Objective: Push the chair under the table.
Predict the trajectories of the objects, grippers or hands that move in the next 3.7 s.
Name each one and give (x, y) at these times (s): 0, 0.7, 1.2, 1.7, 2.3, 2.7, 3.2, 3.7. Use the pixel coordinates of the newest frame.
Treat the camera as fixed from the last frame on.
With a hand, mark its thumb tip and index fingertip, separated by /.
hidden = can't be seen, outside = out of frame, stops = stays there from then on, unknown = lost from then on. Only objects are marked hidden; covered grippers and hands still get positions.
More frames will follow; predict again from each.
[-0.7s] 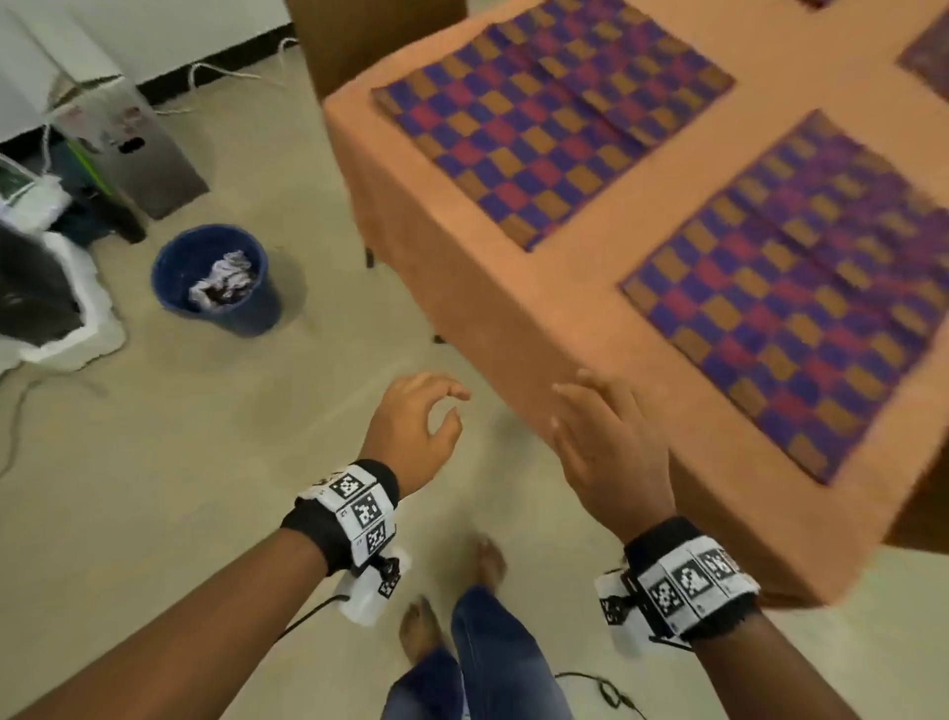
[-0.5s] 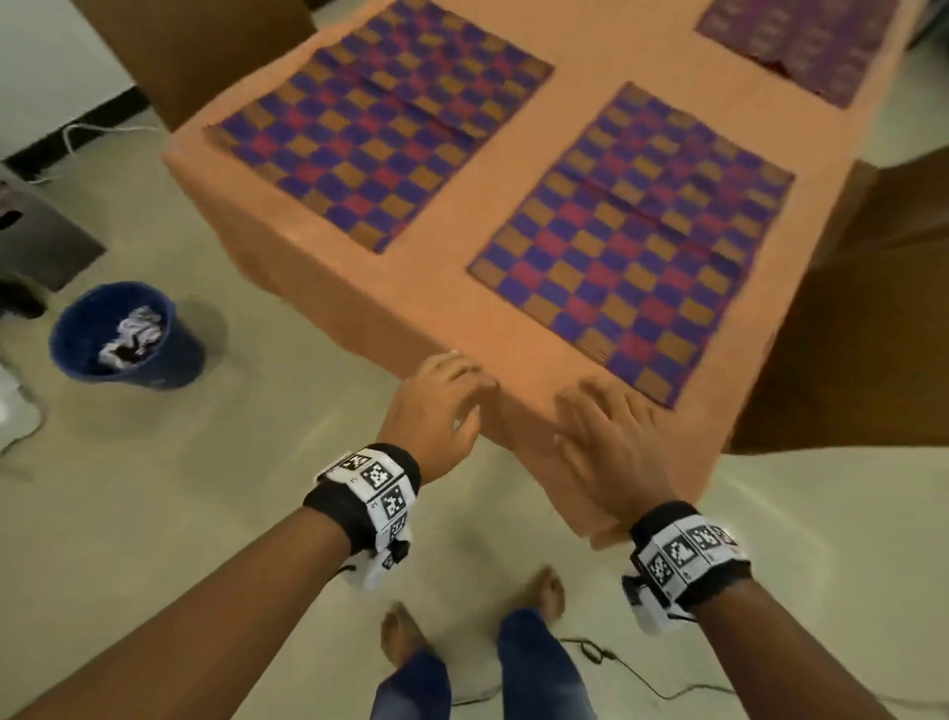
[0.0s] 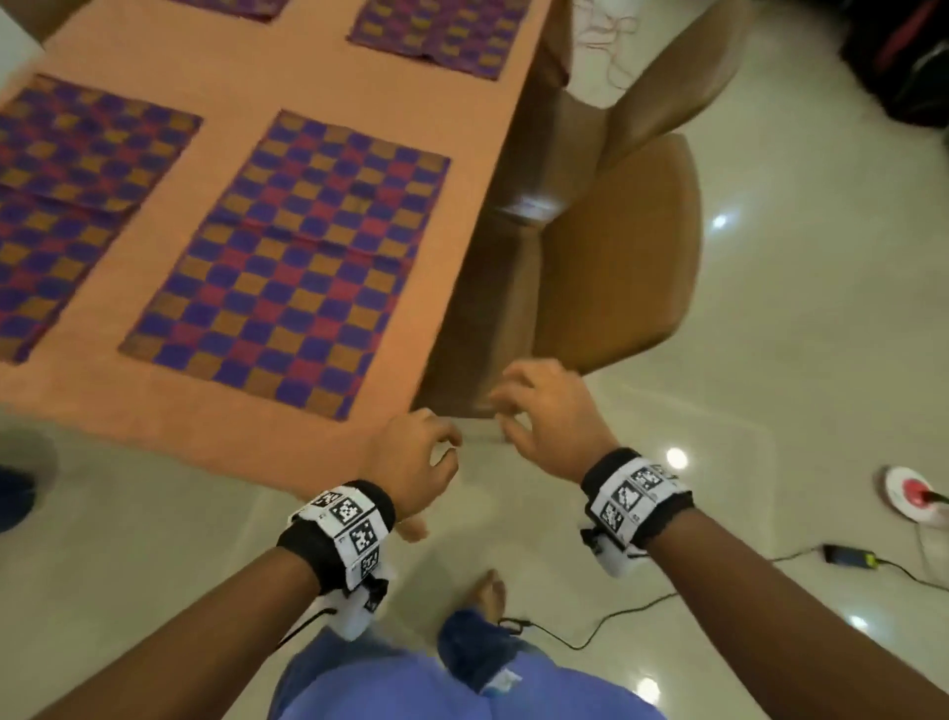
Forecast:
brown chair: (630, 119) (630, 119) (661, 83) (663, 65) (656, 26) stops
left hand: (460, 452)/(463, 445) (696, 234)/(688, 221) (726, 91)/(718, 82) (757, 19)/(753, 4) outside outside outside outside
right hand: (504, 419)/(498, 404) (684, 193)/(676, 199) (741, 63)/(727, 66) outside/(729, 8) outside outside outside outside

